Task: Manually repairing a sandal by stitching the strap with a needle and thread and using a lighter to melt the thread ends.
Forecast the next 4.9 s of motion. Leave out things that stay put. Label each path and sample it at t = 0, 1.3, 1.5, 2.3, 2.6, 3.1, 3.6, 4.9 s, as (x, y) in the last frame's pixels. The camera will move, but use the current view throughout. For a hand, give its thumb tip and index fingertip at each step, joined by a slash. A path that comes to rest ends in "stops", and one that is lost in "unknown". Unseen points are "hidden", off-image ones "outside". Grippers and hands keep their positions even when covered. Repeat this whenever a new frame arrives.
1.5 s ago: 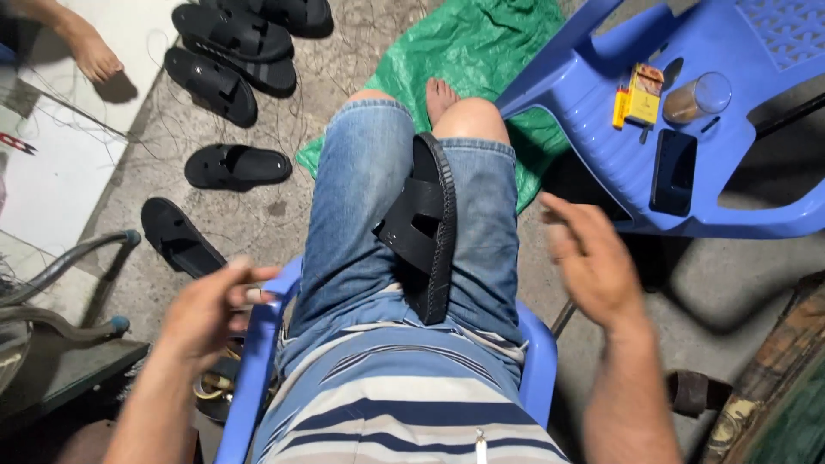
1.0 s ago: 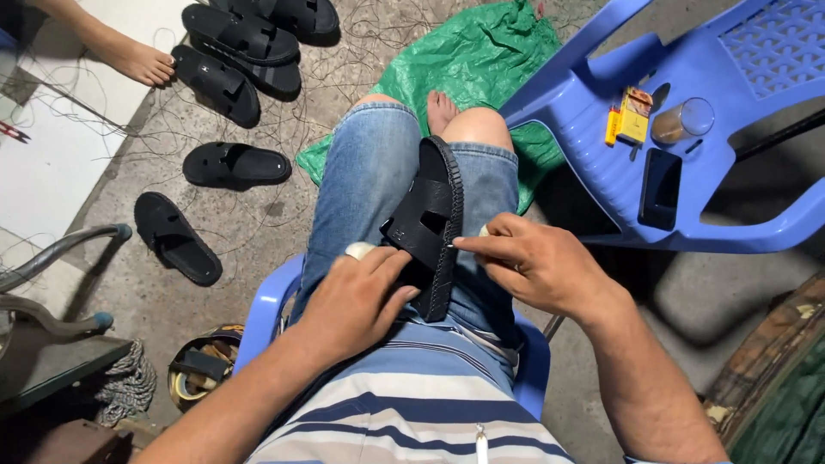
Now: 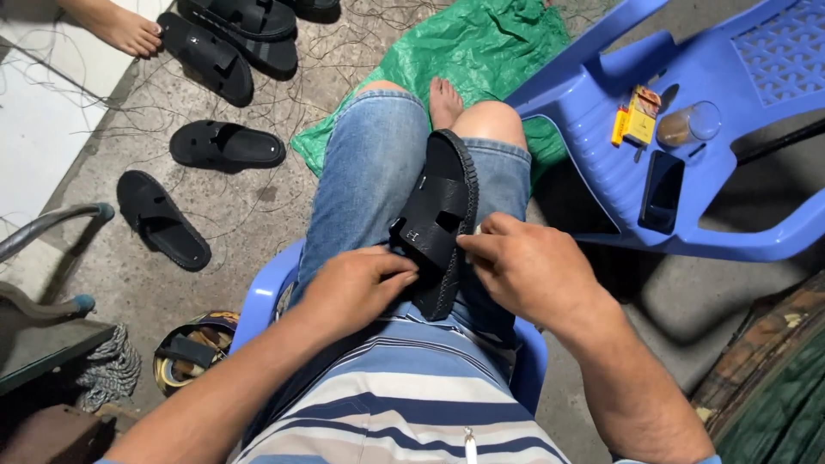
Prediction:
wooden-handled stitching awl: (472, 235) hidden hidden hidden hidden (514, 241) hidden (501, 254)
black stitching thread: hidden hidden hidden hidden hidden (481, 251) hidden (460, 246)
left hand: (409, 277)/(414, 272) (421, 269)/(406, 269) (430, 267)/(415, 262) (412, 266)/(400, 260) (473, 271)/(471, 237) (450, 260)/(451, 253) (438, 274)/(444, 268) (365, 299)/(370, 289)
right hand: (479, 268)/(465, 252) (488, 260)/(467, 247) (471, 253)/(470, 253) (554, 256)/(511, 220) (534, 273)/(499, 228) (489, 247)/(490, 257) unknown

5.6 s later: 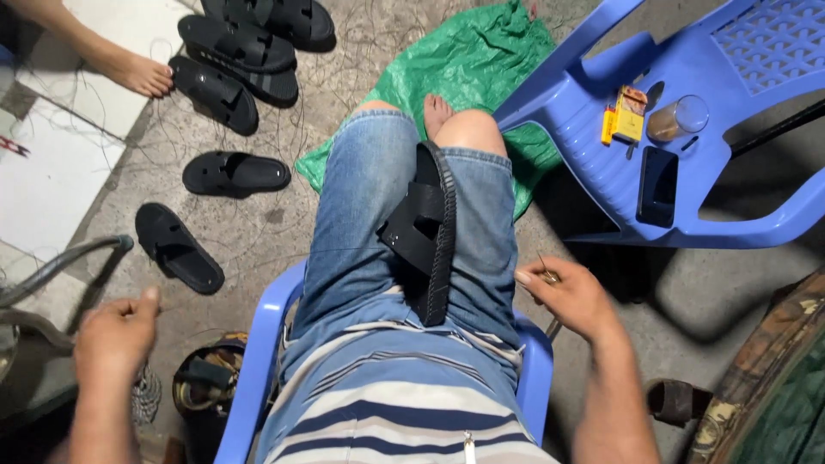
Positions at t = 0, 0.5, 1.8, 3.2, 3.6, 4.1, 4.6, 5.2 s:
black slide sandal: (424, 232) (428, 226) (433, 223) (431, 224) (436, 202) (438, 197) stops
wooden-handled stitching awl: (550, 276) (478, 240) (471, 233) (472, 236) (495, 240) (525, 246) (556, 253) (513, 224)
black stitching thread: (342, 250) hidden hidden hidden hidden hidden (480, 228) (474, 229)
left hand: (163, 280)/(163, 294) (424, 285)/(419, 262) (426, 273)/(430, 263) (415, 263)/(403, 261) (443, 270)/(435, 227) (462, 241)/(464, 226) (467, 234)/(468, 229) (462, 230)/(463, 224)
right hand: (523, 273)/(526, 263) (491, 259)/(469, 238) (470, 259)/(457, 242) (486, 267)/(460, 240) (530, 261)/(488, 221) (527, 255)/(495, 221) (523, 260)/(516, 215) (475, 232)/(473, 196)

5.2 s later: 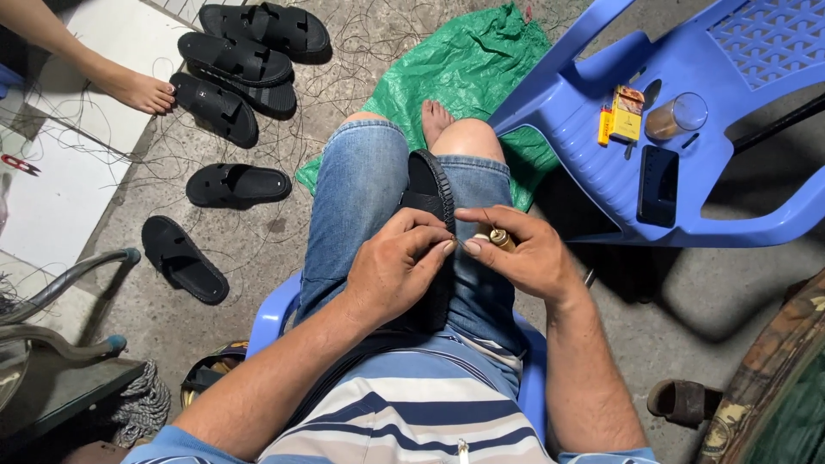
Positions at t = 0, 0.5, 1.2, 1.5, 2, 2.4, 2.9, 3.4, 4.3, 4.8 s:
black slide sandal: (428, 209) (429, 216) (424, 234) (422, 237) (422, 237) (417, 239) (418, 243) (415, 243) (414, 213) (425, 232)
wooden-handled stitching awl: (499, 237) (491, 258) (497, 266) (499, 269) (486, 253) (488, 255) (481, 256) (471, 263) (631, 177) (631, 175)
black stitching thread: (460, 242) (455, 248) (455, 250) (454, 251) (454, 252) (477, 238) (472, 242) (471, 241) (469, 239) (476, 255)
left hand: (449, 244)/(450, 238) (439, 244)/(446, 236) (401, 290)/(418, 281) (387, 290)/(390, 270) (321, 347)/(327, 372) (407, 289)/(406, 277) (390, 290)/(402, 279) (350, 254)/(353, 234) (426, 238)/(395, 251) (436, 264)/(418, 260)
right hand: (462, 246)/(458, 210) (470, 263)/(460, 260) unknown

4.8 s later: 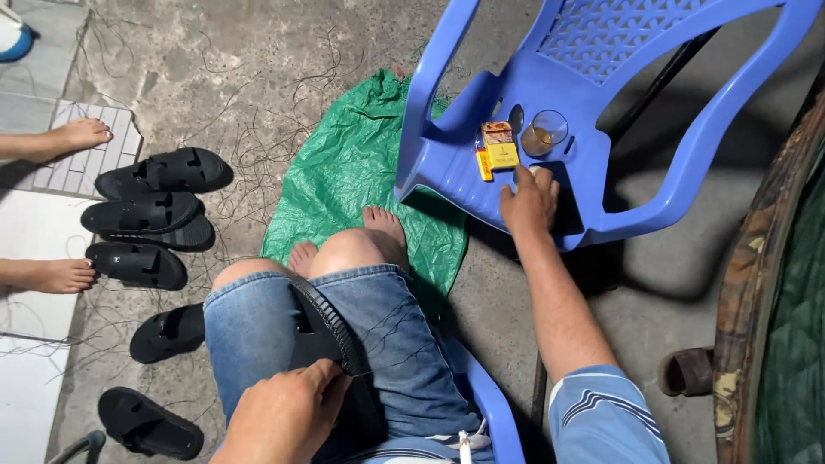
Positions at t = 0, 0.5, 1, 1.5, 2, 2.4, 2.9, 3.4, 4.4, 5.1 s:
yellow lighter: (483, 162) (481, 172) (473, 215) (392, 344) (399, 348) (394, 393) (404, 349) (473, 339) hidden hidden
black stitching thread: (387, 354) (389, 346) (391, 336) (382, 340) (374, 343) (378, 389) (349, 357) (281, 369) (245, 403) (245, 403)
left hand: (345, 384)/(331, 382) (343, 373)/(325, 380) (319, 399)/(316, 379) (328, 395)/(327, 396) (323, 386)/(325, 381) (308, 399)/(304, 388) (275, 412)/(299, 399) (38, 456)/(48, 463) outside (442, 437)/(453, 447)
right hand: (504, 187)/(517, 166) (474, 182)/(481, 160) (478, 231)/(489, 199) (396, 357)/(382, 307) (392, 359)/(390, 338) (375, 408)/(365, 386) (347, 369)/(356, 341) (469, 318)/(452, 301) unknown

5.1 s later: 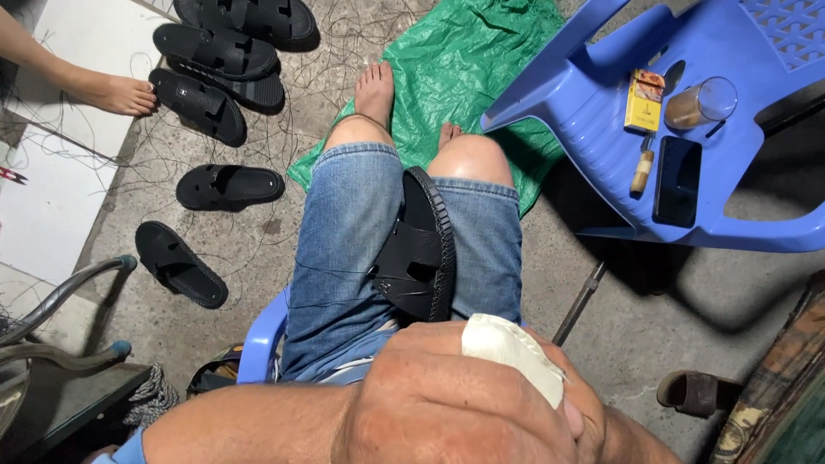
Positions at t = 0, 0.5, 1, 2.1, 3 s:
yellow lighter: hidden (564, 188) (612, 128) (621, 121) (621, 121)
drinking glass: (701, 104) (701, 104) (701, 104) (777, 82) (549, 221)
white cigarette: (489, 458) (489, 458) (489, 458) hidden (345, 123)
left hand: (488, 375)/(498, 388) (443, 270)/(445, 223) (427, 78)/(424, 64) unknown

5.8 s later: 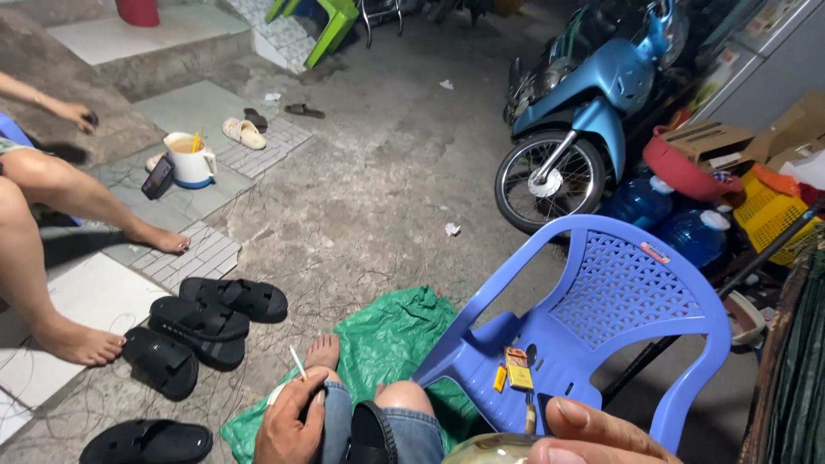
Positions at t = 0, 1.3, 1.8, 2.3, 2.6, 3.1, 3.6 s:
black slide sandal: (370, 436) (370, 436) (370, 436) (370, 436) (370, 436) (370, 436) outside
wooden-handled stitching awl: (530, 416) (530, 416) (530, 416) (531, 411) (532, 452) outside outside
drinking glass: (496, 451) (568, 366) (561, 368) stops
white cigarette: (298, 362) (306, 357) (310, 354) outside outside stops
right hand: outside/(539, 425) (560, 371)/(585, 357) (552, 375)/(582, 361) (532, 419)/(539, 409) (540, 452)/(554, 437) outside outside

